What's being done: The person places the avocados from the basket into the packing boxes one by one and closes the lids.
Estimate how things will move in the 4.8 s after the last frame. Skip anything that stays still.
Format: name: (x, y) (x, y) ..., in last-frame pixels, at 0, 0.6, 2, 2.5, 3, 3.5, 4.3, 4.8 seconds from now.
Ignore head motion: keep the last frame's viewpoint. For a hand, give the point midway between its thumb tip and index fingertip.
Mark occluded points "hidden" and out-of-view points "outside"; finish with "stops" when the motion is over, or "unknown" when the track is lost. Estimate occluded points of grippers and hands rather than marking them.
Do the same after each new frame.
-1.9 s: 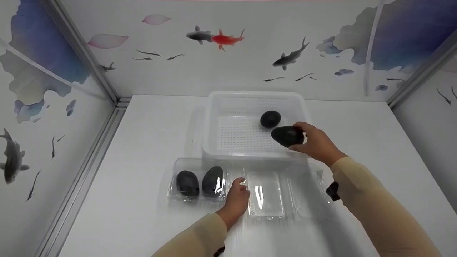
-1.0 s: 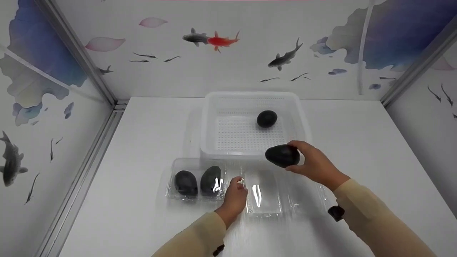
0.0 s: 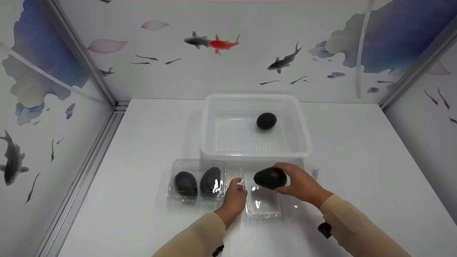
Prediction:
dark avocado: (271, 178) (264, 178) (260, 177) stops
right hand: (277, 179) (270, 179) (267, 177) stops

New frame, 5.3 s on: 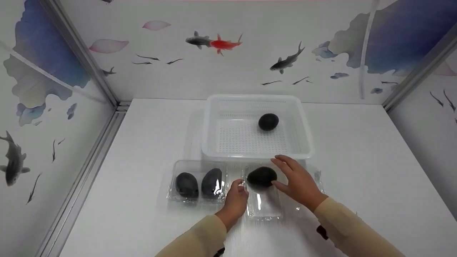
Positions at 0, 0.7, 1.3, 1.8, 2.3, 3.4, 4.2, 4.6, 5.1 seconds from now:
right hand: (275, 171) (282, 154) (287, 130) (285, 124) (281, 120) (275, 119) (272, 123) (273, 125) (273, 130)

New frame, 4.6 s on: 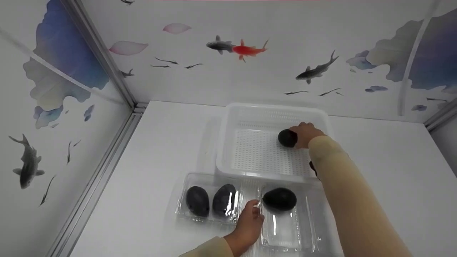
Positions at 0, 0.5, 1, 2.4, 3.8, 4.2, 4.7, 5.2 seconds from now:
dark avocado: (288, 138) (288, 146) (287, 146) (298, 143) (305, 186) (304, 201) (295, 213) (289, 224)
right hand: (295, 140) (294, 146) (293, 148) (302, 146) (308, 188) (307, 201) (300, 214) (293, 224)

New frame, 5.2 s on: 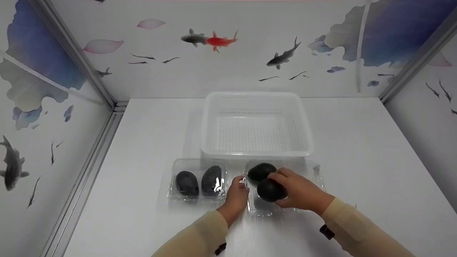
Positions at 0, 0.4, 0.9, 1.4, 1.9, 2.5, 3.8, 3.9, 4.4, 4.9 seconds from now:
dark avocado: (271, 190) (268, 193) (266, 195) (266, 196) (265, 198) (266, 199) (271, 208) stops
right hand: (275, 190) (272, 194) (270, 195) (270, 196) (268, 198) (269, 199) (289, 194) (295, 193) (316, 193) (331, 197)

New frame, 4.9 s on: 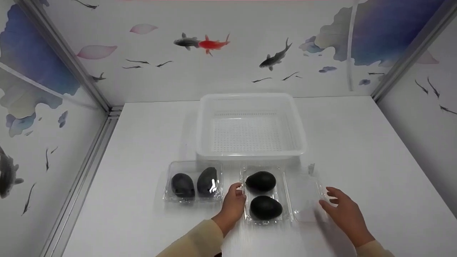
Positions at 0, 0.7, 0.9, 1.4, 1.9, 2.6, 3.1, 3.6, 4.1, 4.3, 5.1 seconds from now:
right hand: (325, 195) (331, 203) (331, 204) (331, 207) (331, 208) (333, 204) (333, 201) (335, 198) (338, 192) (337, 192) (326, 186)

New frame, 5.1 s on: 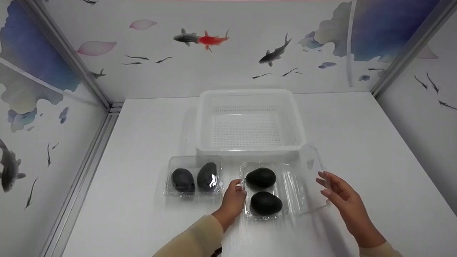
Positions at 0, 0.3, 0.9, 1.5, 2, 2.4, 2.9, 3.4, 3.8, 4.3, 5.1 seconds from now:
clear plastic clamshell box: (284, 186) (282, 186) (276, 187) (270, 187) (264, 188) stops
left hand: (247, 186) (247, 186) (248, 186) (248, 188) (249, 189) (249, 190) (249, 188) (246, 180) (247, 170) (246, 165) (247, 165)
right hand: (325, 180) (318, 178) (307, 181) (297, 182) (281, 186) (269, 192) (263, 199) (260, 204) (260, 207) (259, 207) (267, 220)

